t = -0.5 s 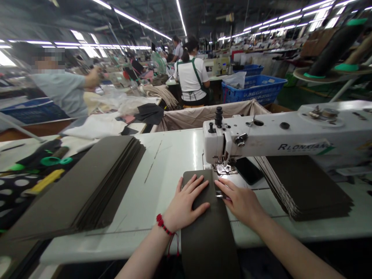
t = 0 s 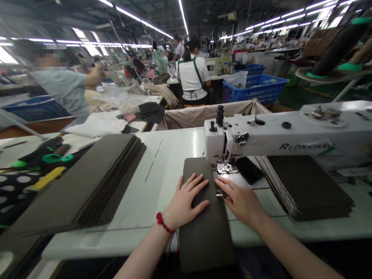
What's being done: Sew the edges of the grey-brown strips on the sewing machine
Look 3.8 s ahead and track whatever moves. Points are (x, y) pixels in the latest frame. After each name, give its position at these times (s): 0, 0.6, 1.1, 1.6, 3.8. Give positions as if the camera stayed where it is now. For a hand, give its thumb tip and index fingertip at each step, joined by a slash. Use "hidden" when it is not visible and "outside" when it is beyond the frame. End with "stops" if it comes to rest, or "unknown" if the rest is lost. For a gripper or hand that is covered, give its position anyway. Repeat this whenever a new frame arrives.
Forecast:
grey-brown fabric strip: (203, 203) (201, 181) (198, 166) (195, 156) (162, 210)

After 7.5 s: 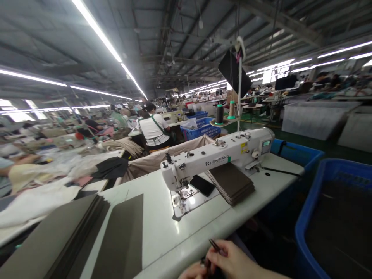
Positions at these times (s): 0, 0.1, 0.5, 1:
pink thread snips: (217, 247) (222, 244) (239, 228) (238, 217)
metal bobbin case: (205, 263) (211, 256) (225, 240) (226, 229)
right hand: (208, 252)/(211, 261) (217, 251)/(219, 261) (230, 238)/(230, 244) (233, 229)/(228, 227)

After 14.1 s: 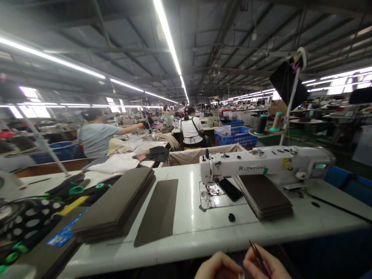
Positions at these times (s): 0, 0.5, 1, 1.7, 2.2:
pink thread snips: hidden (260, 243) (258, 247) (252, 228) (249, 217)
metal bobbin case: hidden (246, 267) (239, 238) hidden hidden
bobbin of black thread: (231, 218) (231, 218) (231, 218) (233, 216) (235, 225)

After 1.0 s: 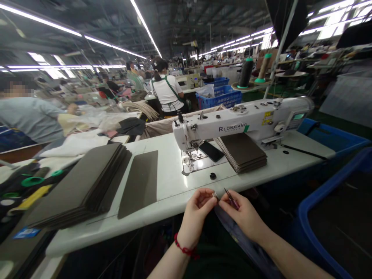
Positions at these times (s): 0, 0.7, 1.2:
pink thread snips: (231, 199) (227, 184) (225, 175)
bobbin of black thread: (213, 176) (212, 175) (212, 184)
left hand: (215, 199)/(213, 194) (214, 177)/(214, 175) (215, 188)/(213, 181)
right hand: (222, 201)/(224, 205) (217, 172)/(218, 174) (218, 177)/(220, 180)

